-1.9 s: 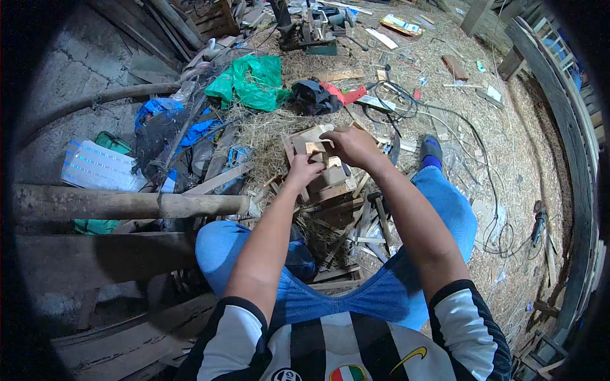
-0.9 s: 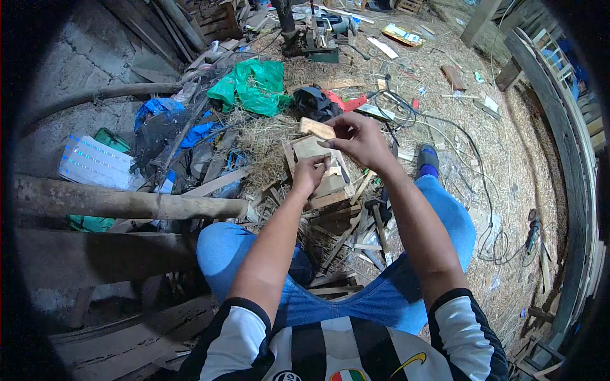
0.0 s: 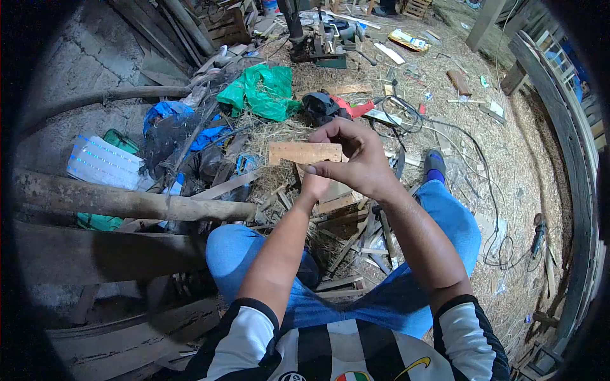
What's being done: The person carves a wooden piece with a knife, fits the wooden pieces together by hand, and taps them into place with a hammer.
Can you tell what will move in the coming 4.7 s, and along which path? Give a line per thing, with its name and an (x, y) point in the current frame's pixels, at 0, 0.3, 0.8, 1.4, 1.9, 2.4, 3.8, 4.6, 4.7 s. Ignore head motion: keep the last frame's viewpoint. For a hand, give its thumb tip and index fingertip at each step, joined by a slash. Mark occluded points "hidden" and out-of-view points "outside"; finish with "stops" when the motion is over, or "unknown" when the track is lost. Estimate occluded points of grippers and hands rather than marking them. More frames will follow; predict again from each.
small flat wooden piece: (304, 153) (302, 154) (330, 158) stops
left hand: (333, 161)/(332, 152) (337, 162)/(336, 154) (334, 169)/(333, 165) (330, 172)/(331, 166) (327, 174)/(327, 169) (313, 152)/(317, 158) (326, 172)/(325, 169) (323, 169)/(327, 165) (310, 155)/(319, 155)
right hand: (311, 170)/(315, 143) (313, 167)/(316, 140) (341, 165)/(341, 149) (342, 165)/(339, 155) (342, 163)/(337, 155) (344, 165)/(338, 155) stops

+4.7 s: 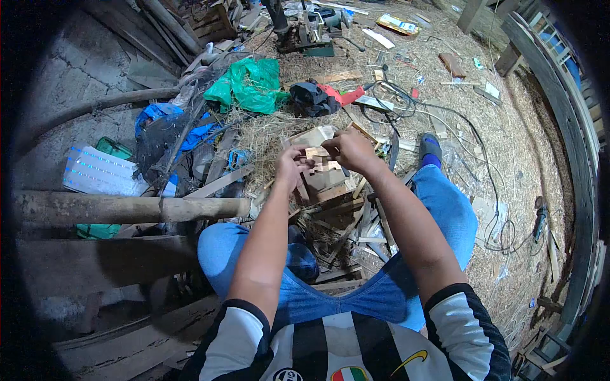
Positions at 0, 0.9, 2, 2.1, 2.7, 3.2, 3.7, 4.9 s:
left hand: (297, 146)/(307, 146) (317, 146)/(321, 155) stops
right hand: (335, 152)/(325, 146) (331, 157)/(327, 147) (331, 157)/(333, 142) (337, 146)/(340, 131) (368, 152)/(370, 153) (367, 151)/(367, 152) (364, 148)/(368, 148) (366, 153)/(367, 154)

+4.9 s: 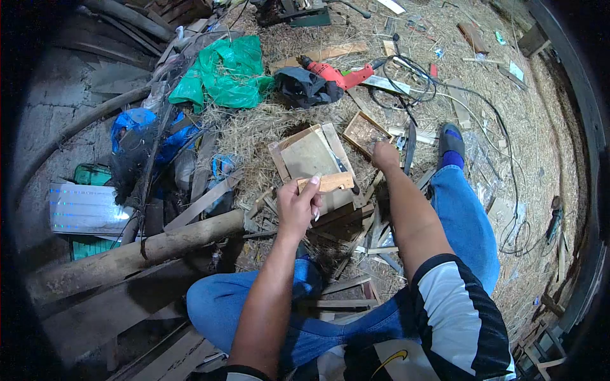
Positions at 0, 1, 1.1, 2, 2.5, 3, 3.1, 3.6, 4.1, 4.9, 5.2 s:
small flat wooden piece: (327, 183) (327, 185) (327, 184) (316, 186) stops
right hand: (377, 152)/(379, 152) (378, 131)/(378, 135) (378, 121)/(378, 126) (329, 181)/(329, 177) stops

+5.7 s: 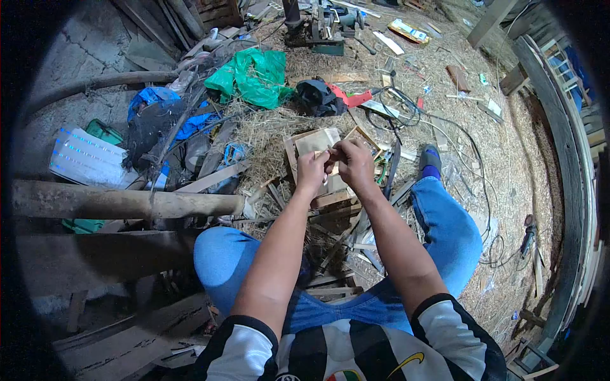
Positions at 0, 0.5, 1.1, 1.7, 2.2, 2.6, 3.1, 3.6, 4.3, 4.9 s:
small flat wooden piece: (325, 154) (325, 153) (326, 153) (326, 152) (337, 153) stops
black-handled machete: (393, 166) (393, 166) (393, 166) (393, 166) (393, 166) (393, 166) (396, 166) (399, 166) (472, 110) (461, 144)
right hand: (335, 156)/(338, 148) (337, 153)/(338, 150) (333, 156)/(337, 150) (337, 155)/(337, 146) (391, 144)/(393, 141) (374, 218)/(382, 222) (390, 197)/(395, 199) (389, 189)/(393, 195) (461, 131)/(462, 131) (447, 162)/(452, 159)

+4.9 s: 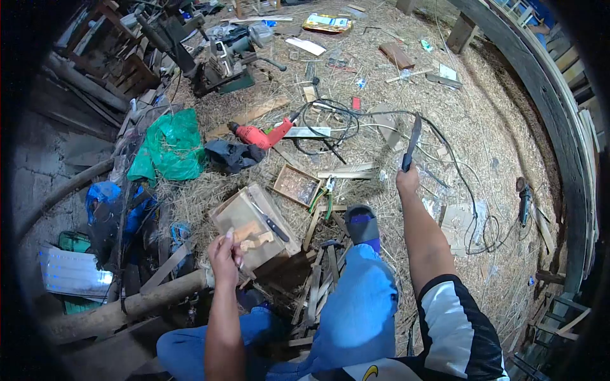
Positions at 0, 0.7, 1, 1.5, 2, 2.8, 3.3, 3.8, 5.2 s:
small flat wooden piece: (242, 233) (242, 236) (245, 239) (241, 237) (243, 234) (245, 238) (244, 240) (241, 241) (235, 247)
black-handled machete: (413, 143) (431, 107) (432, 95) stops
claw hammer: (333, 259) (333, 259) (333, 259) (333, 259) (333, 259) (330, 256) (312, 217) (229, 273) (213, 280)
right hand: (401, 171)/(407, 164) (422, 128)/(428, 122) (410, 134)/(423, 120) (340, 188)/(342, 170) (307, 199)/(313, 190) (328, 265)/(336, 264) (315, 231)/(325, 223) (273, 295)/(249, 270) (269, 305)/(230, 281)

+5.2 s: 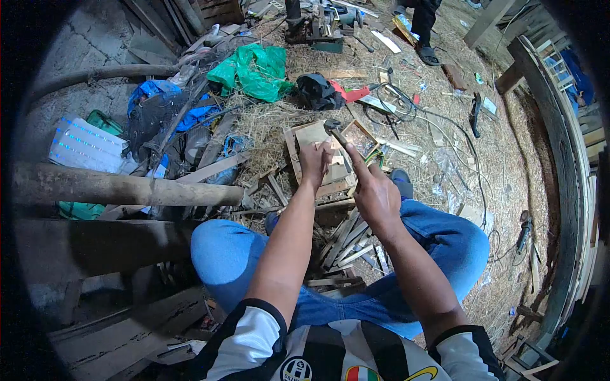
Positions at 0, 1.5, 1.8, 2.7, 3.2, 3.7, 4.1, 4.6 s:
claw hammer: (340, 138) (348, 130) (347, 129) (344, 139) (343, 125) (327, 115) (330, 122) (321, 124)
right hand: (366, 183)/(351, 146) (364, 165)/(362, 137) (362, 160)/(361, 133) (369, 172)/(359, 145) (364, 170)/(360, 139) (336, 138)/(339, 135) (347, 147)/(347, 142) (341, 147)/(343, 143)

